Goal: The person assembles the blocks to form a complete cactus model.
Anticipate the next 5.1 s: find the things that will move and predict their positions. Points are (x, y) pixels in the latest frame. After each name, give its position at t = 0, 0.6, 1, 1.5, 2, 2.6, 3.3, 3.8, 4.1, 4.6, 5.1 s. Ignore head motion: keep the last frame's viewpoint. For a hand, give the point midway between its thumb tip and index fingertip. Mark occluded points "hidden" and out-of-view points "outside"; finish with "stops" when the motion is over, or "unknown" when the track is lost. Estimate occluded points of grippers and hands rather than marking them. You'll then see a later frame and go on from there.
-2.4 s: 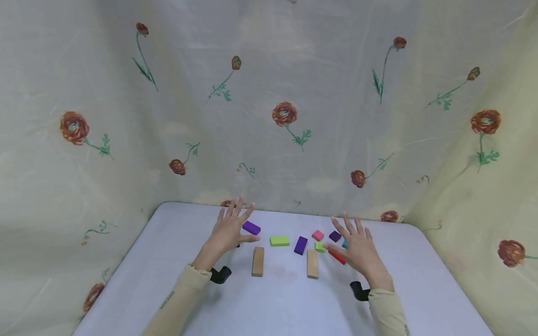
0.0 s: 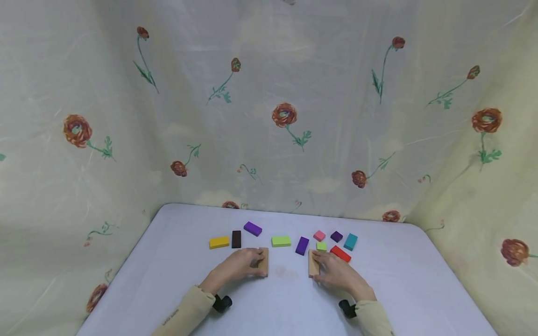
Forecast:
long natural wooden block: (263, 262) (273, 265) (280, 271) (286, 280) (288, 290) (289, 308) stops
left hand: (271, 259) (280, 262) (287, 269) (293, 277) (294, 289) (295, 306) stops

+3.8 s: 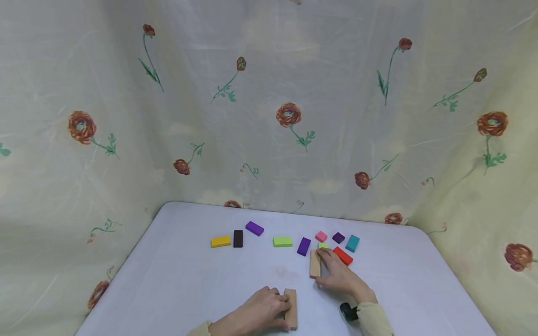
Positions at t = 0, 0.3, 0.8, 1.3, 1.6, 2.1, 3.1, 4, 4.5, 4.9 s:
long natural wooden block: (315, 264) (315, 265) (314, 264) (309, 255) (300, 254) (290, 266) (290, 269) stops
left hand: (296, 310) (295, 310) (296, 310) (296, 309) (296, 309) (295, 309) (296, 309) (296, 309) (296, 306) (295, 299)
right hand: (317, 258) (317, 259) (317, 257) (313, 250) (304, 249) (294, 259) (294, 261) (293, 265) (293, 265) (296, 257)

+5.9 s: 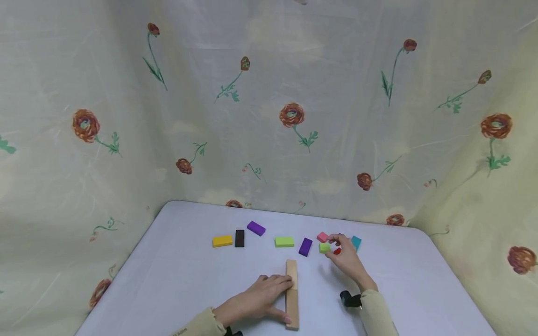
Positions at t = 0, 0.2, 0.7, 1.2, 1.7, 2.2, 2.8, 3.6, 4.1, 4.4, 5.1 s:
small lime green cube: (324, 247) (324, 247) (324, 247) (323, 248) (323, 249) (321, 248) (310, 245) (294, 252) (292, 255) stops
right hand: (329, 240) (330, 239) (328, 241) (328, 243) (328, 244) (327, 243) (315, 241) (300, 247) stops

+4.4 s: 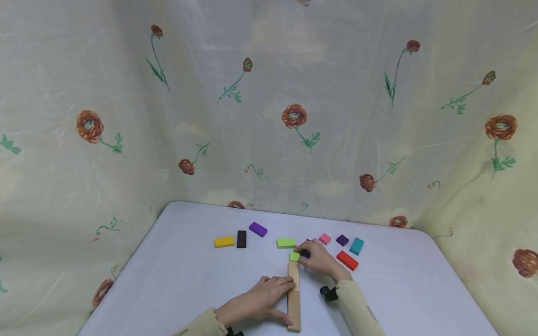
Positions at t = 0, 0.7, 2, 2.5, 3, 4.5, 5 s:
red rectangular block: (347, 260) (347, 260) (347, 260) (347, 260) (347, 260) (347, 262) (334, 265)
right hand: (299, 249) (298, 250) (327, 242) (346, 243) (351, 250) (347, 256) (335, 259)

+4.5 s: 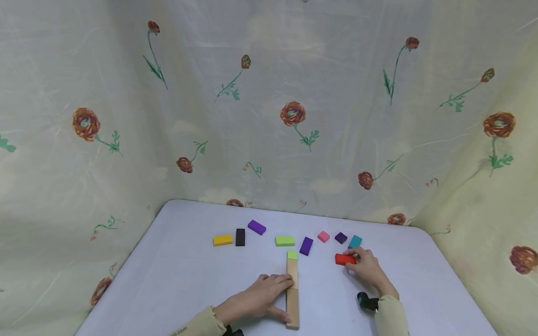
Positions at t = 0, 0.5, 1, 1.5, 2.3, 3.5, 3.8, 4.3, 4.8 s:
red rectangular block: (346, 259) (332, 262) (318, 265) (310, 266) stops
right hand: (346, 254) (334, 257) (320, 258) (312, 261) (309, 262) (324, 250) (336, 247) (356, 241) (363, 236)

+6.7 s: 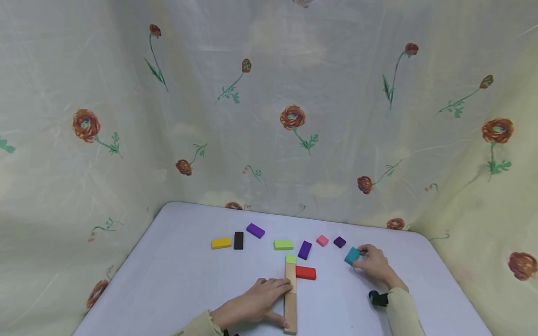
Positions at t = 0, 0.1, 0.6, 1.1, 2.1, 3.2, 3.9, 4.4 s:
teal rectangular block: (352, 256) (351, 257) (345, 259) (342, 259) (317, 258) stops
right hand: (355, 251) (353, 252) (349, 253) (344, 253) (322, 252) (320, 254) (321, 249) (318, 241)

